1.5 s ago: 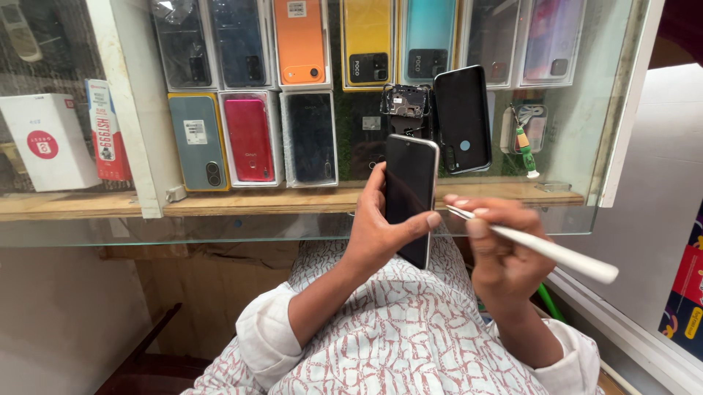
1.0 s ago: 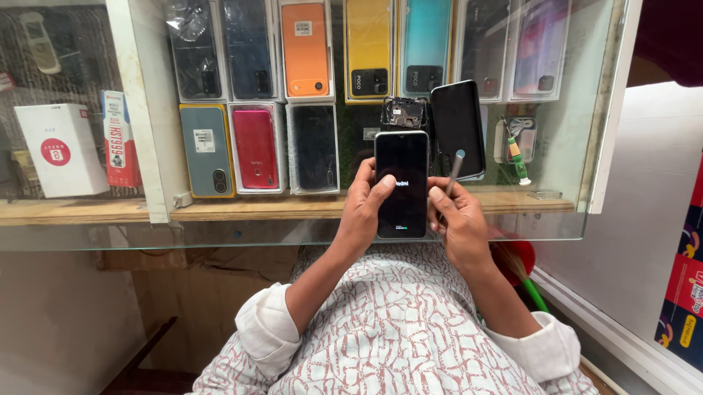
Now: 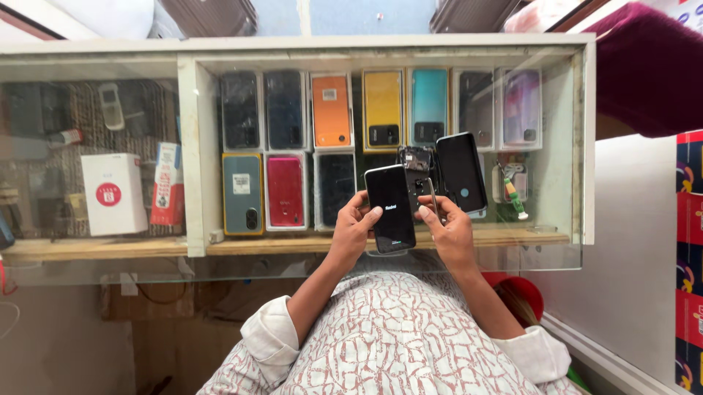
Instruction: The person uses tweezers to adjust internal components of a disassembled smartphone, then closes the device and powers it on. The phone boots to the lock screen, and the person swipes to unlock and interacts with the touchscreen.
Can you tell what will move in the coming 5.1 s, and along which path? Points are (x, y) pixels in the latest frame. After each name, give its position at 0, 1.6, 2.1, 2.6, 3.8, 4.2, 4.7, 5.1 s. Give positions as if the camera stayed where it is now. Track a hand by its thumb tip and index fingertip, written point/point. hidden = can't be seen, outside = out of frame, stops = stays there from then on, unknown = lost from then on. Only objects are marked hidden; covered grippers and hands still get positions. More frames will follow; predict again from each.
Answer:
black Redmi smartphone: (391, 208) (363, 196) (361, 197) (362, 196) (368, 192) stops
metal tweezers: (433, 200) (491, 174) stops
small black motherboard cover: (416, 159) (416, 159) (416, 159) (416, 159) (404, 152) (421, 131) (406, 150) (412, 154)
left hand: (380, 208)/(383, 193) (355, 190)/(358, 178) (352, 191)/(354, 179) (354, 191)/(356, 179) (360, 187)/(361, 176) (359, 188)/(361, 175) (359, 187)/(361, 174) (361, 184)/(362, 169)
right hand: (423, 210)/(421, 200) (513, 265)/(493, 255) unknown

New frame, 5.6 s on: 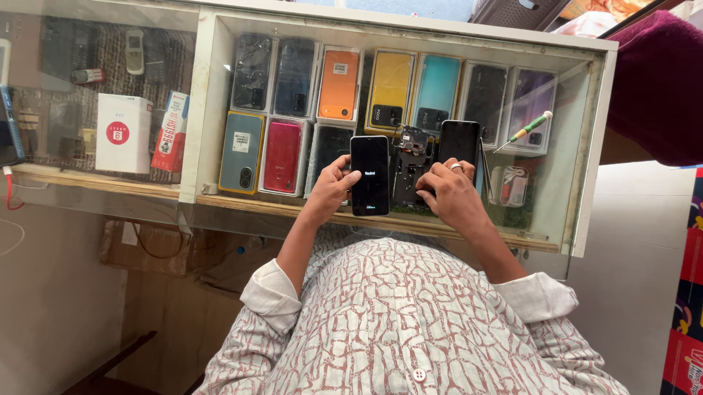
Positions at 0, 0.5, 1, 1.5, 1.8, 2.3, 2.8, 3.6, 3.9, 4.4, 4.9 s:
left hand: (364, 167)/(369, 155) (364, 169)/(370, 158) (362, 171)/(367, 159) (362, 169)/(367, 156) (362, 169)/(366, 156) (363, 169)/(368, 156) (363, 168)/(368, 156) (360, 167)/(360, 156) (359, 166)/(353, 160) (361, 161)/(345, 159) (320, 140)/(313, 147)
right hand: (417, 194)/(421, 186) (417, 196)/(422, 193) (430, 179)/(427, 168) (430, 181)/(427, 173) (431, 176)/(425, 171) (419, 195)/(418, 189) (423, 187)/(423, 181) (435, 186)/(434, 182) (442, 184)/(441, 180) (419, 212)/(417, 208) (318, 391)/(298, 383)

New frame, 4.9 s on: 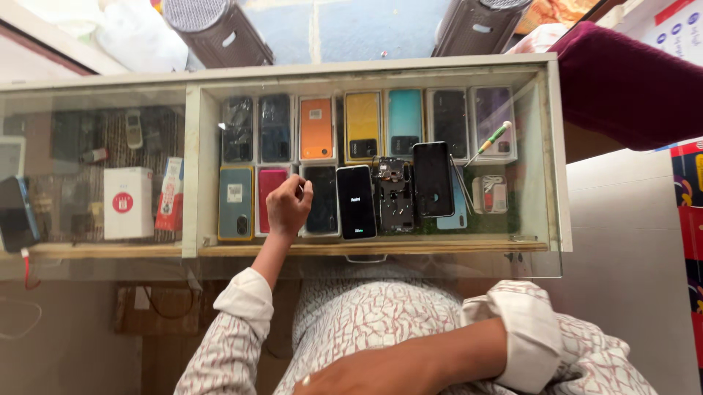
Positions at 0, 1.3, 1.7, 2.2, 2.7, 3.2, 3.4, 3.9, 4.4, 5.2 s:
left hand: (311, 180)/(305, 188) (328, 180)/(321, 185) (328, 177)/(321, 183) (328, 178)/(321, 184) (324, 180)/(317, 187) (353, 205)/(329, 183) (362, 213)/(336, 185) (365, 219)/(336, 184) (375, 238)/(341, 180) (372, 240)/(338, 180)
right hand: outside outside outside outside/(350, 392) (325, 348)/(327, 331) (419, 230)/(429, 206) (411, 232)/(423, 203) (408, 233)/(418, 201) (406, 229)/(419, 195) (401, 227)/(412, 201)

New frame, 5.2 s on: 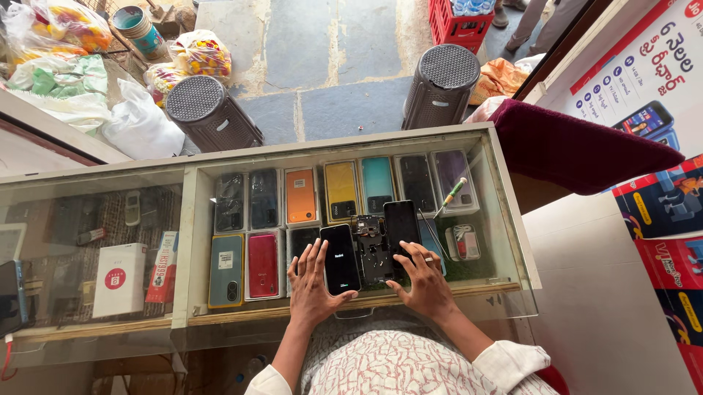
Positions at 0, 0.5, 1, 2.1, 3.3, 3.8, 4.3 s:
right hand: (389, 283)/(397, 257) (392, 282)/(398, 256) (392, 282)/(399, 255) (397, 284)/(403, 257) (415, 270)/(425, 277) (407, 283)/(421, 288) (406, 284)/(417, 288)

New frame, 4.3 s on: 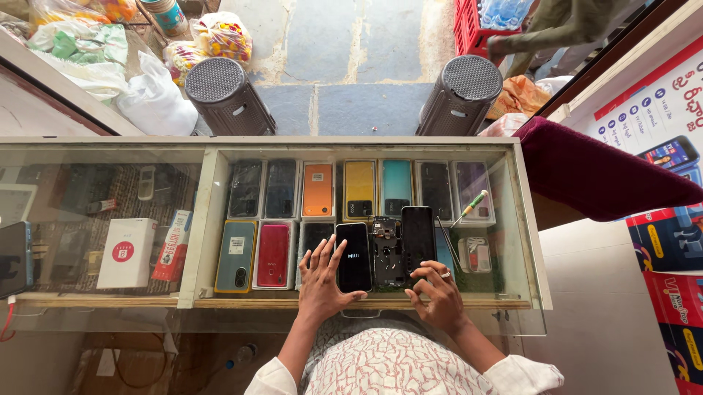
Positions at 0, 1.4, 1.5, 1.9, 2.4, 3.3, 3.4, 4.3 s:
right hand: (409, 290)/(419, 295) (413, 284)/(417, 277) (413, 283)/(417, 277) (413, 278)/(417, 273) stops

